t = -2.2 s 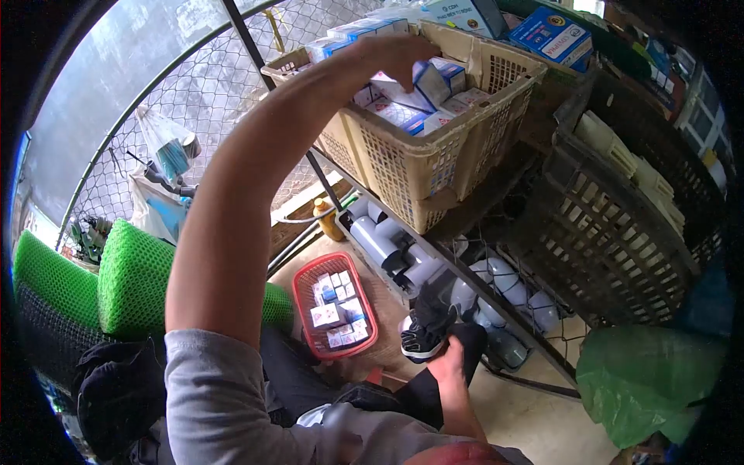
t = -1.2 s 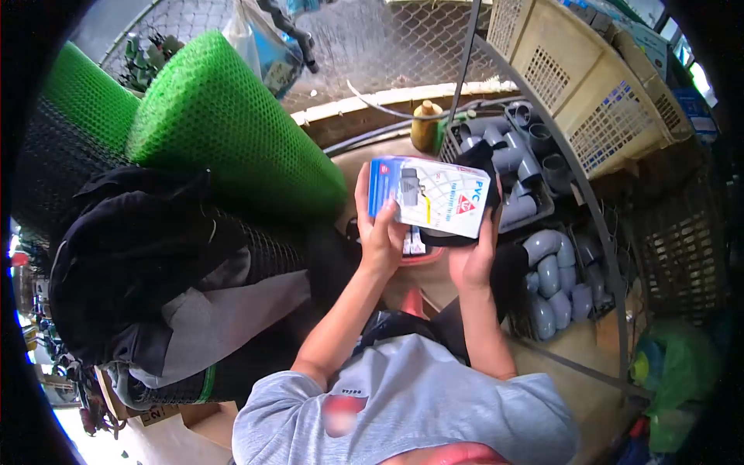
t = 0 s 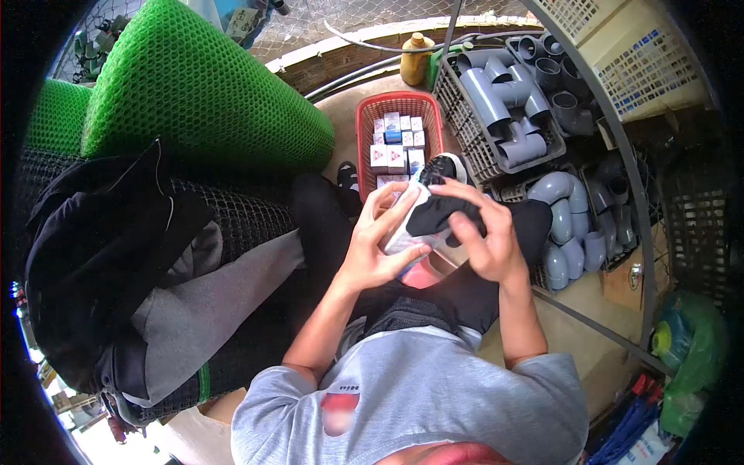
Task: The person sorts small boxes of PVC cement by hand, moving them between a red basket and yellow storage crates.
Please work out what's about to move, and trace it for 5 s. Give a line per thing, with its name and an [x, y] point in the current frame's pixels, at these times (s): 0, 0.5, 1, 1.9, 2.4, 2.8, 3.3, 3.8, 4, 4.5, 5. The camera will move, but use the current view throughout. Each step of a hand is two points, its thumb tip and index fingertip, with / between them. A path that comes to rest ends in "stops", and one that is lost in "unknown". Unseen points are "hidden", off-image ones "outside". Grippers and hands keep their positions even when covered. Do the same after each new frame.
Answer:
white and blue PVC cement box: [403, 229] [426, 226] [391, 209] [377, 171] [388, 195] [405, 203] [422, 220] [429, 227] [407, 195] [405, 217] [400, 216]
black wiping cloth with white trim: [439, 209] [447, 182] [425, 225] [404, 223] [420, 219] [440, 187] [463, 184] [481, 184] [441, 215] [435, 203] [423, 213]
left hand: [427, 255]/[418, 197] [421, 257]/[436, 221] [405, 225]/[371, 172] [362, 186]/[359, 154] [363, 188]/[352, 155] [391, 208]/[383, 162] [418, 209]/[407, 174] [431, 238]/[416, 175] [408, 208]/[416, 170] [395, 229]/[403, 194] [384, 206]/[379, 184]
right hand: [454, 214]/[444, 189] [460, 185]/[445, 175] [431, 226]/[421, 170] [408, 217]/[431, 165] [422, 208]/[421, 170] [437, 196]/[424, 190] [463, 186]/[457, 163] [472, 190]/[481, 151] [444, 227]/[446, 180] [435, 208]/[421, 200] [426, 215]/[425, 192]

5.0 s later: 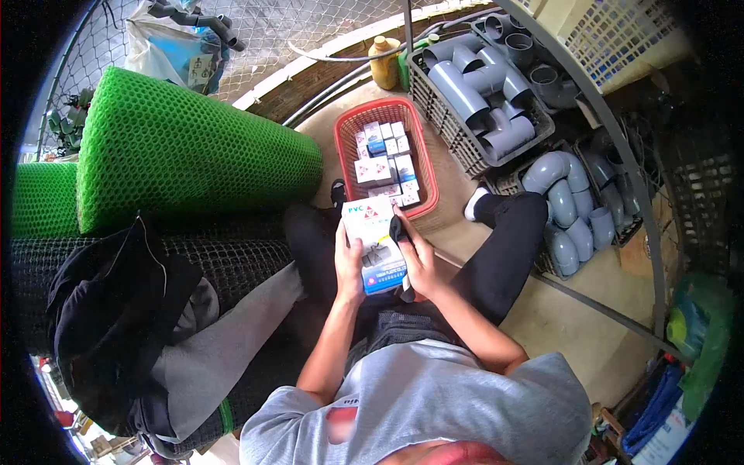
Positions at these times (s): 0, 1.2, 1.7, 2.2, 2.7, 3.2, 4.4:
white and blue PVC cement box: [375, 243] [345, 133] [366, 145] [378, 152] [377, 157] [374, 150] [374, 150]
black wiping cloth with white trim: [399, 236] [416, 219] [430, 200] [425, 200] [426, 200] [424, 202] [361, 201]
left hand: [357, 237]/[352, 213] [343, 140]/[322, 143] [361, 157]/[366, 136] [371, 161]/[379, 145] [373, 169]/[374, 149] [390, 176]/[361, 152] [351, 195]/[370, 188]
right hand: [401, 239]/[398, 213] [418, 206]/[412, 208] [430, 191]/[428, 194] [424, 194]/[421, 195] [424, 192]/[423, 195] [424, 193]/[422, 196] [638, 68]/[619, 36]

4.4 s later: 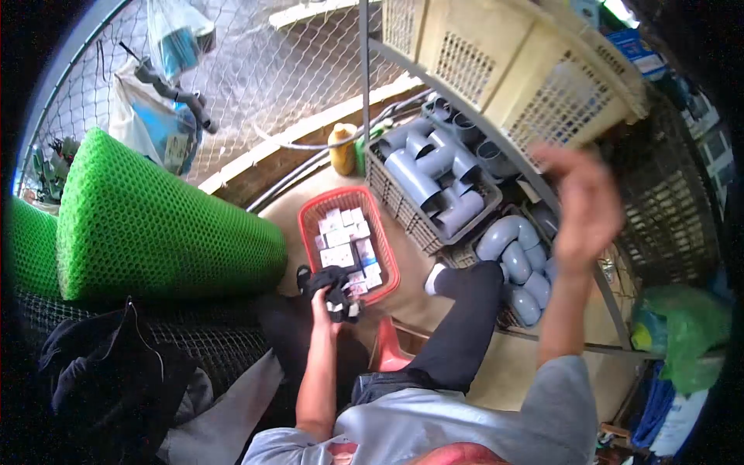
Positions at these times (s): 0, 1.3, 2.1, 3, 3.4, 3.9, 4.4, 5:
white and blue PVC cement box: hidden hidden outside [372, 284] [407, 276] [407, 274] [386, 275] [377, 320]
black wiping cloth with white trim: [332, 291] [267, 294] [266, 290] [377, 302] [377, 322] [393, 338] [368, 343] [356, 319]
left hand: [323, 285]/[340, 278] [253, 285]/[264, 274] [258, 285]/[271, 275] [350, 315]/[357, 267] [373, 341]/[375, 287] [375, 360]/[400, 309] [372, 352]/[363, 301] [357, 316]/[338, 254]
right hand: [564, 175]/[551, 149] [559, 47]/[561, 35] outside [391, 307]/[379, 264] [415, 294]/[390, 264] [433, 274]/[403, 251] [408, 285]/[387, 249] [381, 323]/[366, 284]

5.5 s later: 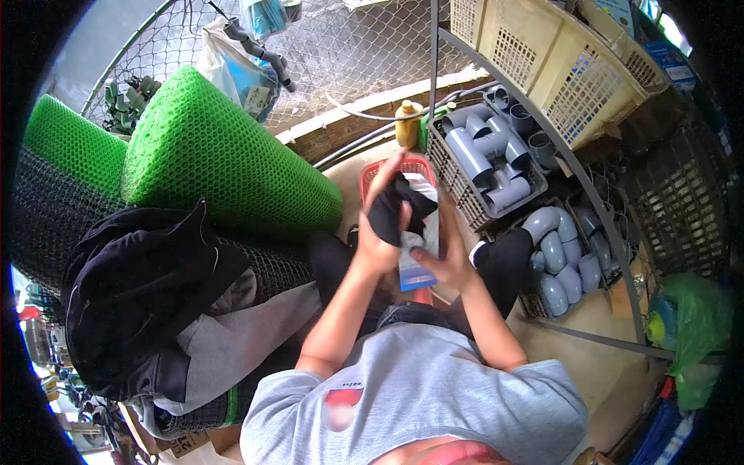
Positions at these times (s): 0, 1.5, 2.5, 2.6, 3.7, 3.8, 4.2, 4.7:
white and blue PVC cement box: [420, 236] [459, 198] [460, 225] [459, 213] [415, 209] [415, 212] [419, 224] [417, 218]
black wiping cloth with white trim: [399, 208] [416, 236] [416, 257] [411, 256] [374, 248] stops
left hand: [411, 214]/[408, 165] [392, 210]/[423, 201] [403, 243]/[426, 242] [396, 243]/[418, 243] unknown
right hand: [415, 252]/[434, 194] [439, 220]/[493, 182] [444, 240]/[472, 214] [445, 224]/[475, 202] [407, 222]/[427, 195] [407, 226]/[428, 202] [411, 227]/[434, 214] [410, 209]/[435, 225]

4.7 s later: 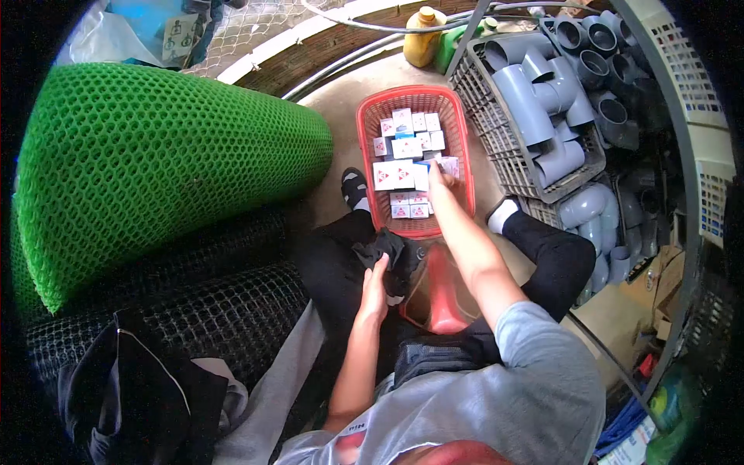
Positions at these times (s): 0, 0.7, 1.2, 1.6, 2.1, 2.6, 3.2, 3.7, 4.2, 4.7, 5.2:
black wiping cloth with white trim: [388, 258] [393, 258] [400, 256] [394, 258] [391, 257] [396, 238] [402, 239] stops
left hand: [383, 255]/[387, 256] [388, 256]/[388, 257] [396, 254]/[394, 257] [394, 255]/[392, 258] [390, 256]/[394, 262] [393, 235]/[400, 234] [399, 237]/[406, 238] [403, 239]/[413, 245] [409, 238]/[415, 240] [409, 239]/[416, 243] [404, 237]/[408, 246]
right hand: [429, 161]/[460, 182] [438, 157]/[435, 166] [428, 155]/[454, 181] [430, 154]/[456, 175] [430, 155]/[467, 165] [424, 156]/[452, 173] [427, 153]/[450, 184] [425, 153]/[450, 192] [424, 155]/[450, 194] [429, 158]/[419, 172] [416, 172]/[431, 175]

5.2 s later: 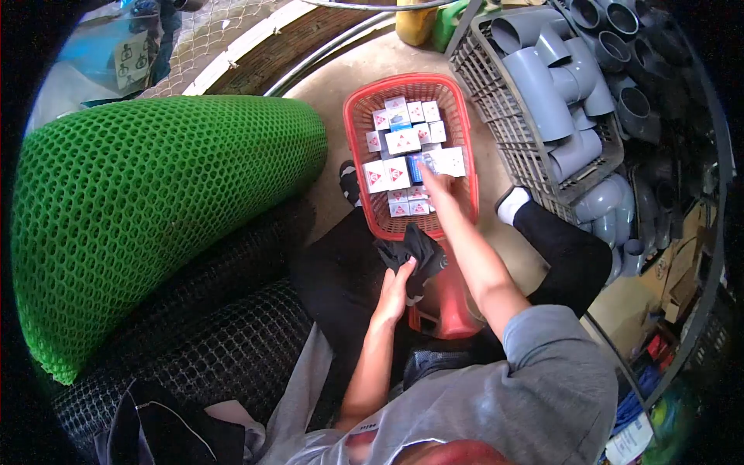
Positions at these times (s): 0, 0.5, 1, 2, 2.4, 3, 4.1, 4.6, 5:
right hand: [418, 166]/[435, 167] [438, 180]/[421, 158] [430, 196]/[424, 169] [446, 163]/[437, 146] [439, 175]/[429, 148] [440, 168]/[427, 150] [392, 185]/[373, 162] [391, 197]/[377, 165] [385, 184]/[373, 158]

